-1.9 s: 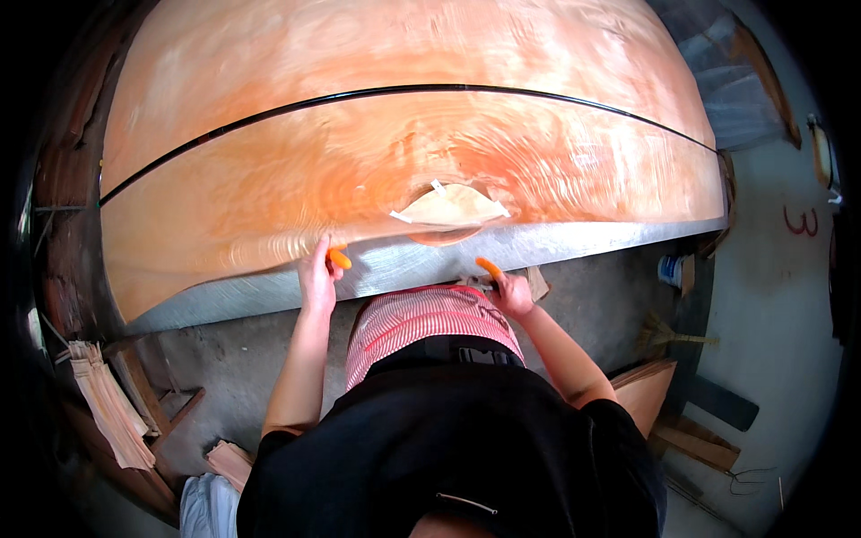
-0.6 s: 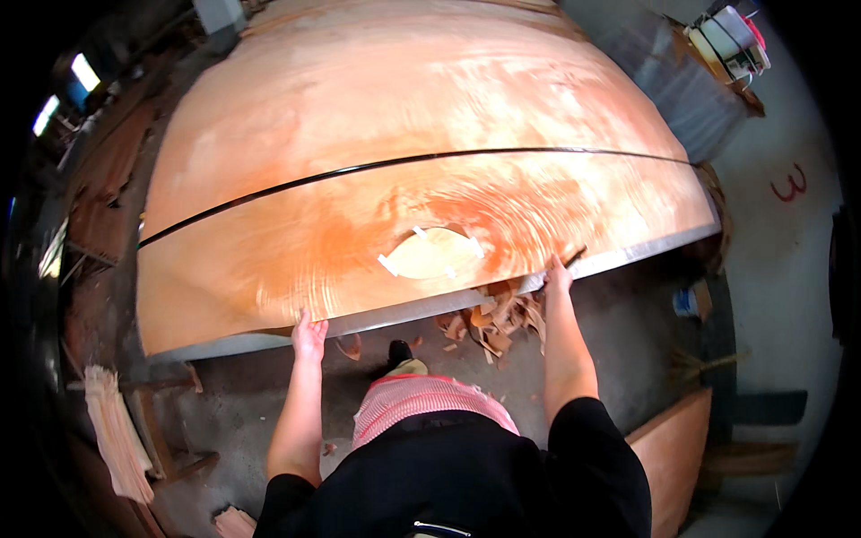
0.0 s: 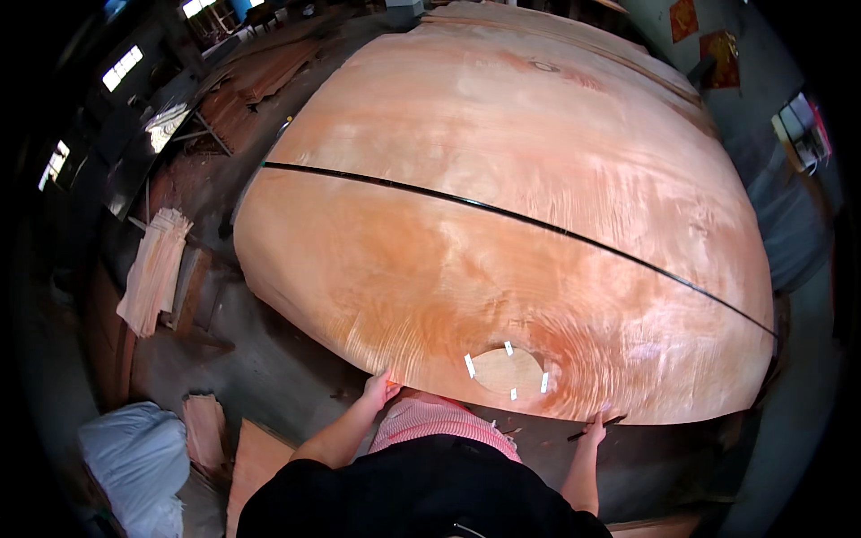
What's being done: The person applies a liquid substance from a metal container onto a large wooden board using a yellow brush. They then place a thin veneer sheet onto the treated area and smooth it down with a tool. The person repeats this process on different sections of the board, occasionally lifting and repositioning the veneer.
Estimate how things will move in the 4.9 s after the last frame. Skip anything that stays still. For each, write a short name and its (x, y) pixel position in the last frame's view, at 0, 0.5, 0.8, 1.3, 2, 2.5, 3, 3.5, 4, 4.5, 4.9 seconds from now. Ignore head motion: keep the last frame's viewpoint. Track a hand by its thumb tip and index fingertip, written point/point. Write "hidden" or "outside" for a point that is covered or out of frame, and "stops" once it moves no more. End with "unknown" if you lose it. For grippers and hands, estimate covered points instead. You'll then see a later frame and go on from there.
patched veneer sheet: (504, 242) (485, 218) (485, 218) (485, 218) (485, 218) (485, 218) (485, 218) (485, 218) (337, 104) (323, 101) (349, 137)
long black rod: (525, 218) (525, 218) (465, 263) (415, 215) (289, 231) (274, 215) (278, 167) (301, 124) (298, 99) (313, 97) (329, 100)
utility knife: (601, 425) (510, 282) (510, 263) (485, 235) (404, 230) (402, 189) (354, 159) (301, 121) (333, 98) (309, 140) (286, 192)
left hand: (387, 367)/(394, 373) (386, 351)/(396, 358) (341, 301)/(347, 306) (311, 222)/(305, 192) (177, 257)/(177, 253) (173, 257)/(171, 256) (190, 214)/(191, 210) (241, 175)/(242, 174) (240, 157)/(245, 158) (244, 147)/(250, 147) (249, 145)/(253, 145)
right hand: (601, 412)/(597, 415) (502, 277)/(499, 278) (502, 260)/(501, 264) (475, 234)/(474, 237) (401, 223)/(397, 229) (395, 189)/(402, 191) (347, 163)/(357, 159) (302, 119)/(303, 117) (334, 101)/(342, 92) (334, 86)/(342, 81) (293, 185)/(302, 182)

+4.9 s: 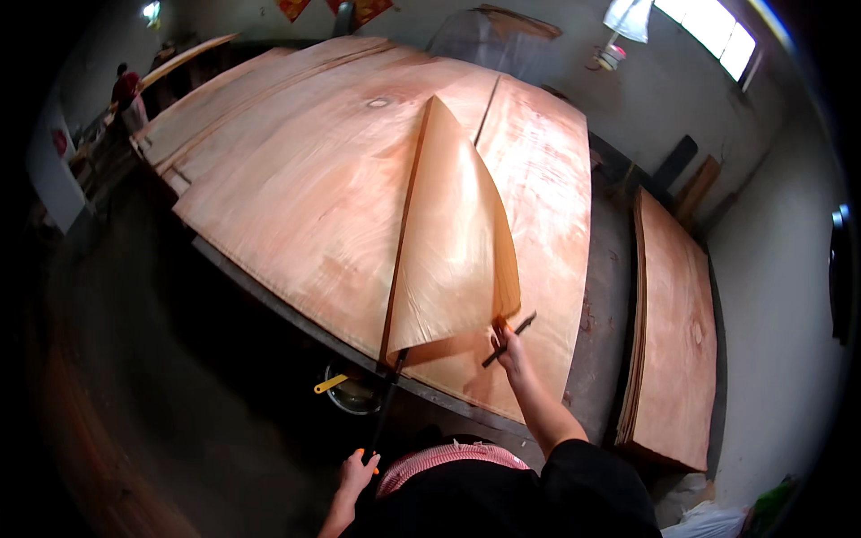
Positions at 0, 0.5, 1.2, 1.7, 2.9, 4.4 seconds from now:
patched veneer sheet: (484, 235) (497, 239) (532, 245) (574, 276) (670, 347) (668, 357)
long black rod: (402, 256) (387, 372) (503, 418) (612, 463) (714, 469) (707, 474)
utility knife: (510, 339) (499, 406) (525, 370) (632, 432) (724, 450) (710, 458)
left hand: (378, 456)/(369, 454) (385, 402)/(380, 400) (419, 449)/(418, 438) (515, 447)/(509, 442) (623, 411)/(627, 410) (660, 433)/(653, 435)
right hand: (505, 326)/(500, 317) (495, 392)/(488, 385) (505, 371)/(504, 383) (621, 428)/(623, 432) (717, 450)/(717, 451) (709, 459)/(707, 460)

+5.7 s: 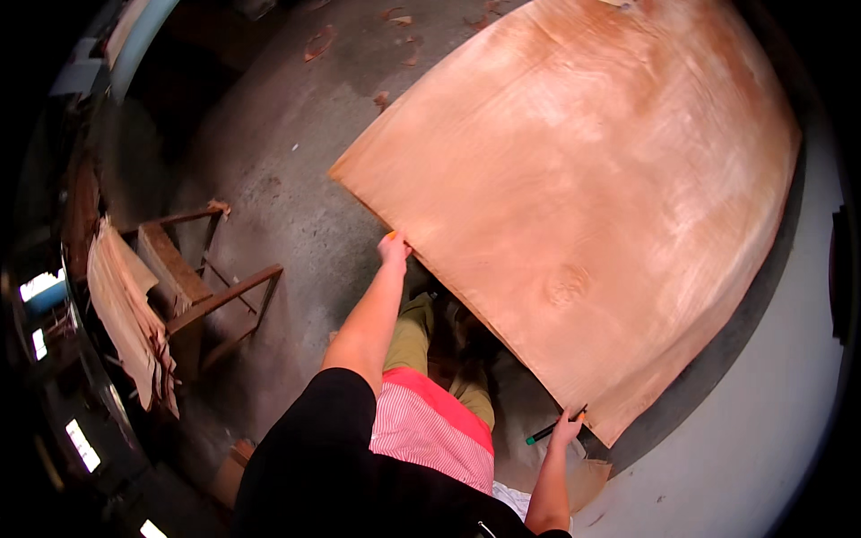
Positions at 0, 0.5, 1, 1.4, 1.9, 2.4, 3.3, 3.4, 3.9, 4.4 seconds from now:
patched veneer sheet: (592, 188) (581, 181) (581, 181) (577, 183) (578, 182) (574, 234) (648, 228) (666, 169) stops
long black rod: (541, 434) (556, 450) (535, 439) (536, 430) (535, 433) (528, 427) (544, 457) (550, 465) (691, 405) (717, 260)
utility knife: (577, 416) (592, 429) (574, 419) (576, 410) (574, 413) (562, 409) hidden hidden hidden hidden
left hand: (402, 228)/(402, 231) (365, 187)/(362, 185) (349, 178)/(352, 182) (373, 207)/(375, 210) (373, 204)/(374, 208) (398, 250)/(401, 259) (470, 341)/(462, 323) (481, 365)/(476, 344) (499, 357)/(492, 336) (422, 307)/(418, 284)
right hand: (569, 408)/(576, 410) (584, 421)/(591, 424) (564, 413)/(572, 415) (566, 403)/(572, 405) (564, 406)/(574, 408) (552, 403)/(562, 410) (519, 471)/(517, 477) (520, 487)/(518, 492) (554, 495)/(550, 501) (520, 458)/(513, 459)

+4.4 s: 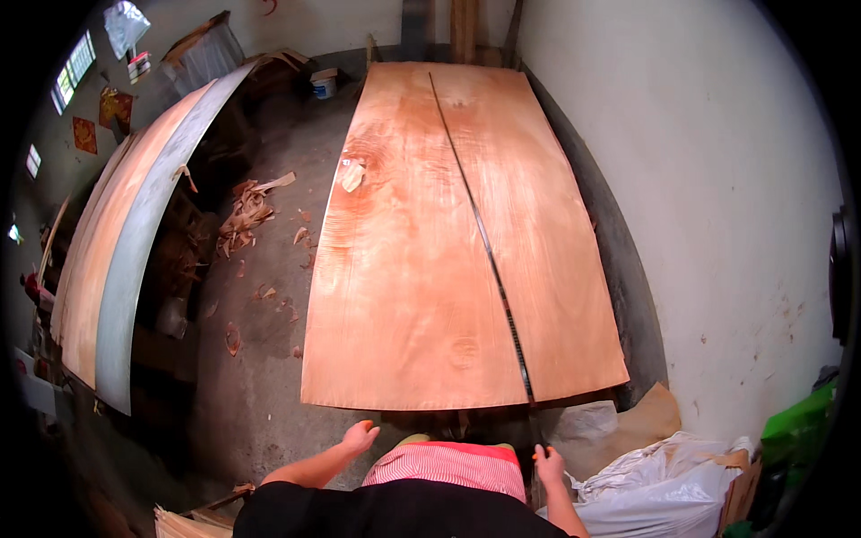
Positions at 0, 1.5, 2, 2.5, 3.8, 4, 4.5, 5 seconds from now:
long black rod: (484, 235) (351, 275) (431, 314) (525, 317) (171, 240) (150, 229) (128, 231) (132, 213)
utility knife: hidden hidden hidden hidden (233, 349) (192, 311) (156, 300) (173, 242)
left hand: (378, 429)/(370, 423) (223, 478)/(222, 477) (254, 468)/(253, 464) (283, 487)/(281, 482) (203, 426)/(207, 427) (181, 381)/(186, 382) (147, 336)/(152, 344) (135, 303)/(137, 307)
right hand: (538, 449)/(541, 455) (377, 467)/(386, 465) (450, 522)/(455, 525) (501, 507)/(504, 511) (225, 354)/(231, 364) (187, 316)/(191, 323) (153, 302)/(157, 303) (170, 245)/(175, 240)

